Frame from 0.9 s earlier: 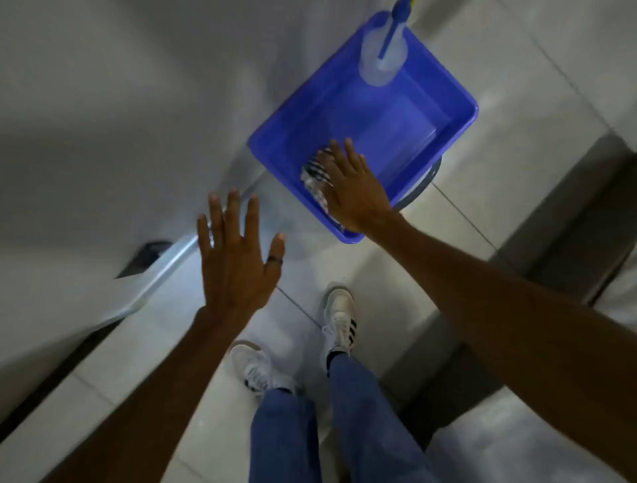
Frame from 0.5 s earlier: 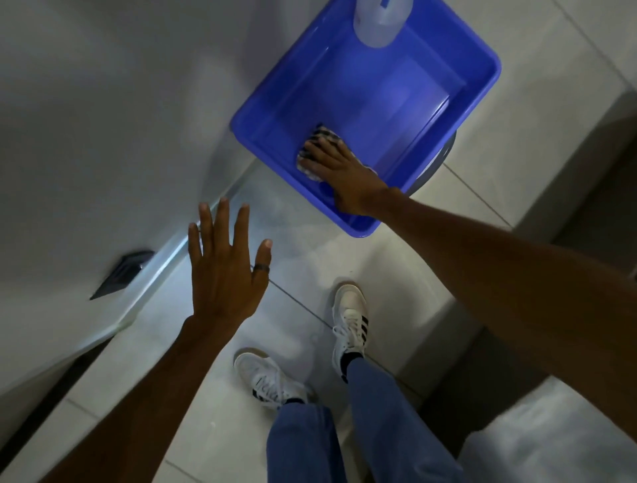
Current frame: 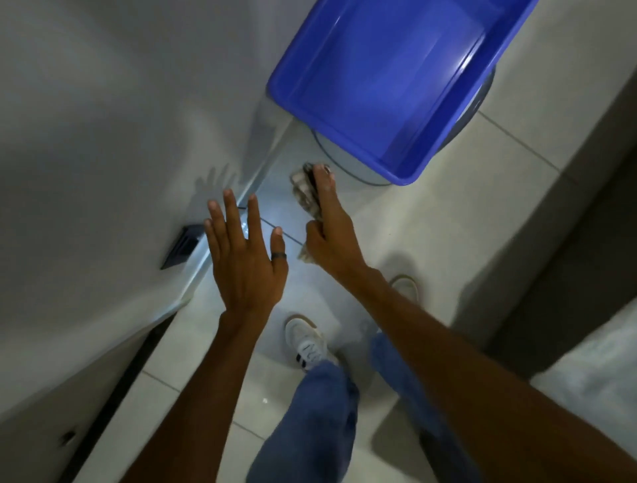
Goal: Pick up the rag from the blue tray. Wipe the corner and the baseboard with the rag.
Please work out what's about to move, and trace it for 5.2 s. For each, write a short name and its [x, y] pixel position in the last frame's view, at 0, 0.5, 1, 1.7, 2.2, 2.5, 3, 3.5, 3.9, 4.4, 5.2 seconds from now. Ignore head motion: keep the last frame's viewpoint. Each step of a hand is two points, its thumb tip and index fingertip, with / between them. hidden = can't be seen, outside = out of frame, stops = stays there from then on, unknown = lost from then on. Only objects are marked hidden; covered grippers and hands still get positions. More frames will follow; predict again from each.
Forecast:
checkered rag: [307, 199] [299, 177] [281, 157] [265, 167] [278, 145] [248, 197] [285, 136] [267, 168] [282, 143] [235, 219] [198, 280]
left hand: [275, 226]/[242, 193] [275, 190]/[264, 155] [256, 165]/[270, 133] [245, 164]/[259, 132] [254, 164]/[267, 130] [258, 159]/[269, 125] [259, 154]/[269, 119] [244, 175]/[252, 142] [252, 185]/[254, 147] [199, 247]/[198, 215] [187, 265]/[189, 240]
right hand: [311, 228]/[315, 174] [299, 185]/[307, 156] [284, 155]/[299, 141] [261, 168]/[276, 156] [278, 140]/[295, 130] [249, 200]/[261, 180] [286, 135]/[299, 124] [269, 165]/[280, 152] [277, 141]/[295, 132] [230, 220]/[248, 203] [186, 284]/[213, 265]

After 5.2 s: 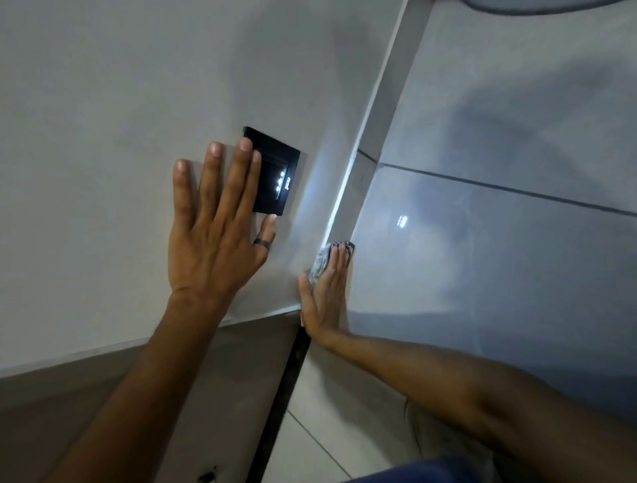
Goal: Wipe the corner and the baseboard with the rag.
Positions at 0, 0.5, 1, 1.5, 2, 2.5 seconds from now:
checkered rag: [320, 269] [367, 125] [346, 189] [335, 222] [362, 146] [344, 239]
left hand: [269, 211]/[248, 148] [269, 210]/[247, 146] [267, 209]/[245, 147] [268, 210]/[245, 145] [264, 208]/[244, 143] [290, 190]/[248, 137]
right hand: [302, 273]/[336, 245] [357, 123]/[383, 109] [329, 195]/[359, 173] [320, 229]/[353, 203] [348, 147]/[374, 131] [336, 224]/[343, 208]

